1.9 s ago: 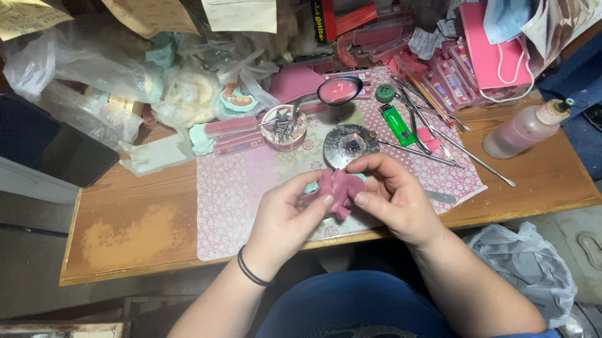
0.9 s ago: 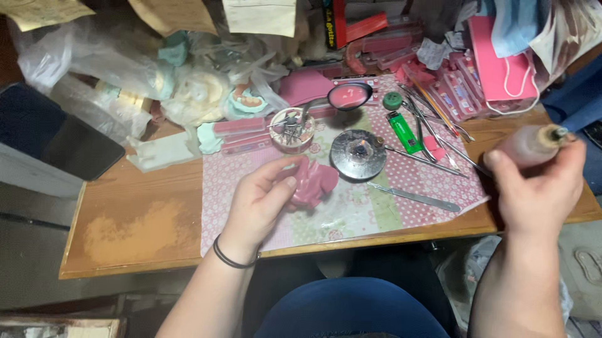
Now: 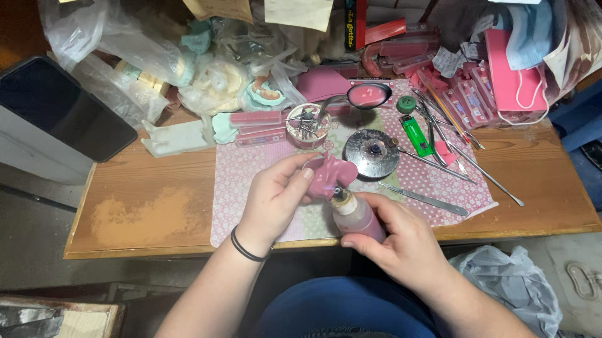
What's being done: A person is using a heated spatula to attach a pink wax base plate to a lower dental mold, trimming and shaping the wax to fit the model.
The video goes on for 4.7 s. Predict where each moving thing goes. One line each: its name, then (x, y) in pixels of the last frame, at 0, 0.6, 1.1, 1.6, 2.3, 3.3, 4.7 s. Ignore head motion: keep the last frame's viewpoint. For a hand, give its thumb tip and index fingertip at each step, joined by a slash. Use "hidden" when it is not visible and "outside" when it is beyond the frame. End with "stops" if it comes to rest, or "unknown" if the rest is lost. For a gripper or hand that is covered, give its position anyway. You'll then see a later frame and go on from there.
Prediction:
teal dental mold covered with pink wax: (328, 177) (329, 180) (315, 186) (319, 184) (322, 187) (322, 192) (321, 195)
plastic alcohol torch bottle with pink liquid: (356, 216) (379, 201) (539, 158) stops
flat-handled metal scalpel: (425, 199) (425, 199) (425, 199) (425, 199) (424, 193) (395, 206) (378, 204)
left hand: (311, 172)/(320, 157) (310, 175)/(320, 163) (295, 166)/(312, 160) (307, 171)/(317, 163) (313, 185)/(320, 169) (313, 189)/(329, 168) (321, 191)/(337, 175)
right hand: (344, 242)/(354, 199) (366, 218)/(378, 185) (516, 166)/(557, 148) (519, 174)/(534, 176) (444, 210)/(430, 199) (345, 212)/(347, 209) (338, 210)/(352, 210)

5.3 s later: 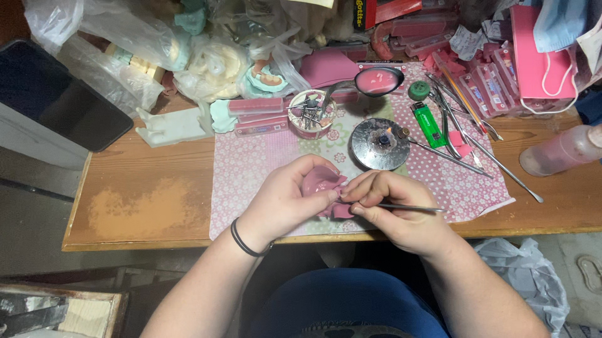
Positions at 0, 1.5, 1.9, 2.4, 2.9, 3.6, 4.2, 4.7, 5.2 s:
teal dental mold covered with pink wax: (327, 192) (330, 194) (330, 194) (329, 191) (326, 186) (326, 184) (316, 170) (321, 172) (321, 170)
plastic alcohol torch bottle with pink liquid: (562, 151) (562, 151) (562, 151) (562, 151) (562, 151) (562, 151) (572, 147) (423, 192) (371, 197)
flat-handled metal scalpel: (393, 207) (406, 201) (413, 199) (444, 197) (393, 214) (371, 206) (578, 177) (459, 217) (410, 215)
left hand: (333, 196)/(340, 171) (338, 203)/(342, 178) (335, 200)/(340, 177) (337, 196)/(336, 172) (329, 199)/(326, 168) (335, 196)/(331, 163) (315, 177)/(309, 145) (311, 175)/(313, 147) (310, 173)/(316, 147)
right hand: (350, 207)/(362, 208) (364, 208)/(376, 205) (374, 205)/(387, 201) (406, 198)/(421, 194) (351, 215)/(370, 213) (347, 207)/(355, 213) (529, 160)/(596, 165) (409, 218)/(449, 205) (365, 219)/(404, 212)

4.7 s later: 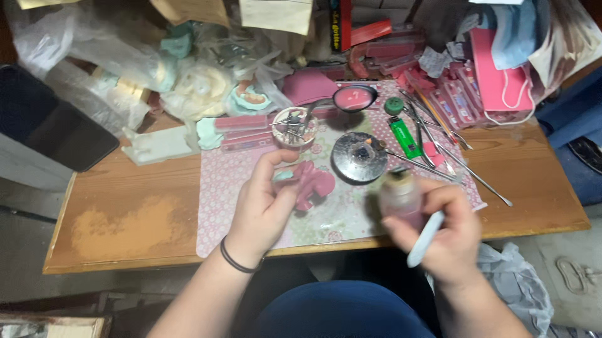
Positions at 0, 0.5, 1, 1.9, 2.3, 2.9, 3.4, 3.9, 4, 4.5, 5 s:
teal dental mold covered with pink wax: (305, 184) (305, 181) (307, 185) (308, 190) (310, 190) (312, 191) (313, 191) (313, 192) (313, 193) (312, 192) (315, 199)
plastic alcohol torch bottle with pink liquid: (401, 199) (352, 206) (403, 191) (523, 151) stops
flat-handled metal scalpel: (435, 222) (390, 221) (441, 214) (498, 202) (386, 233) (367, 230) (363, 228) (366, 232) (366, 233) (388, 225) (380, 206)
left hand: (295, 187)/(296, 160) (293, 185)/(299, 160) (300, 185)/(302, 161) (313, 198)/(307, 171) (315, 198)/(312, 172) (315, 199)/(313, 173) (317, 197)/(314, 173) (315, 200)/(315, 172) (312, 200)/(315, 172) (315, 197)/(314, 167) (309, 209)/(317, 177)
right hand: (390, 224)/(425, 210) (348, 228)/(385, 219) (395, 213)/(433, 208) (560, 233)/(534, 184) (350, 217)/(350, 207) (335, 214)/(345, 213) (332, 212)/(343, 212) (336, 214)/(349, 220) (337, 215)/(351, 222) (349, 207)/(362, 212) (341, 213)/(354, 205)

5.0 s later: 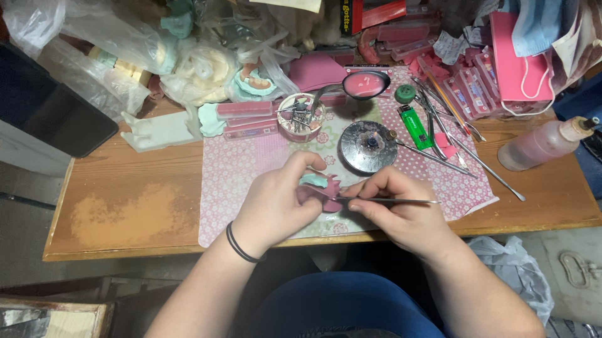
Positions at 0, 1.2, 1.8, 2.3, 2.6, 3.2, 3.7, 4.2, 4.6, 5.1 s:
teal dental mold covered with pink wax: (320, 191) (320, 191) (319, 190) (316, 182) (312, 175) (317, 176) (319, 179) (313, 181) (318, 185) (324, 191)
flat-handled metal scalpel: (388, 200) (383, 192) (389, 195) (408, 194) (387, 243) (374, 235) (373, 236) (376, 238) (402, 247) (383, 210)
left hand: (313, 202)/(322, 168) (315, 198)/(323, 173) (313, 197)/(320, 172) (320, 196)/(315, 172) (325, 178)/(309, 162) (325, 179)/(306, 146) (335, 194)/(313, 151) (327, 193)/(309, 152) (325, 192)/(314, 150) (328, 193)/(322, 154)
right hand: (347, 206)/(360, 198) (347, 199)/(357, 197) (352, 199)/(363, 198) (371, 189)/(385, 186) (355, 233)/(355, 221) (345, 211)/(355, 213) (345, 208)/(353, 216) (342, 215)/(350, 219) (376, 227)/(360, 210) (339, 213)/(350, 230)

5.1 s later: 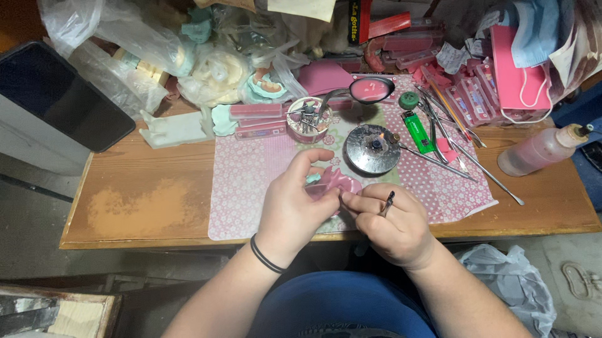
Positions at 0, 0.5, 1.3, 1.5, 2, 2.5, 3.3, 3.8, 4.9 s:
teal dental mold covered with pink wax: (331, 188) (317, 181) (335, 194) (340, 191) (336, 191) (340, 199) (333, 189) (327, 185) (330, 190)
plastic alcohol torch bottle with pink liquid: (541, 151) (541, 151) (541, 151) (541, 151) (541, 151) (541, 151) (541, 151) (526, 159) (389, 209)
flat-handled metal scalpel: (387, 206) (407, 208) (389, 210) (399, 209) (409, 208) (396, 208) (569, 212) (540, 188) (423, 229)
small scrap of pink wax: hidden (368, 181) hidden hidden hidden hidden (377, 193) stops
left hand: (334, 190)/(330, 153) (326, 191)/(319, 152) (344, 209)/(342, 167) (339, 201)/(342, 161) (332, 201)/(333, 161) (352, 220)/(347, 168) (343, 200)/(342, 165) (333, 195)/(334, 162) (322, 201)/(340, 167)
right hand: (345, 208)/(355, 224) (371, 186)/(393, 210) (352, 211)/(382, 211) (357, 202)/(390, 203) (379, 194)/(399, 199) (362, 203)/(389, 201) (561, 176)/(585, 206) (511, 170)/(563, 179) (384, 231)/(423, 224)

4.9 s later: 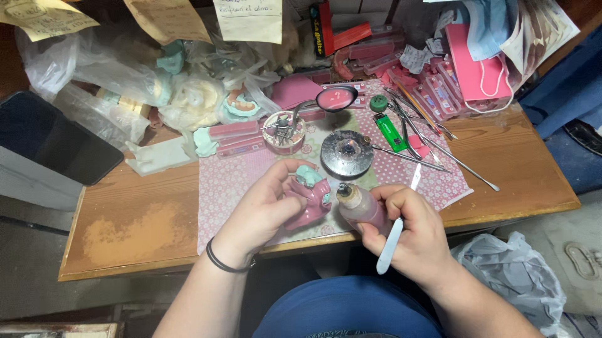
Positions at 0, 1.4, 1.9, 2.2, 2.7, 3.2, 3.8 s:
plastic alcohol torch bottle with pink liquid: (361, 208) (492, 132) stops
flat-handled metal scalpel: (398, 223) (424, 215) (369, 218) (368, 218) (361, 221) (366, 223) (383, 225)
left hand: (300, 207)/(313, 174) (322, 191)/(321, 178) (322, 189)/(320, 178) (322, 190)/(320, 178) (315, 191)/(317, 171) (315, 191)/(316, 172) (324, 198)/(323, 185)
right hand: (363, 230)/(396, 219) (404, 196)/(396, 183) (340, 206)/(349, 203) (337, 206)/(348, 206) (328, 203)/(337, 207) (337, 206)/(346, 212) (355, 210)/(366, 212)

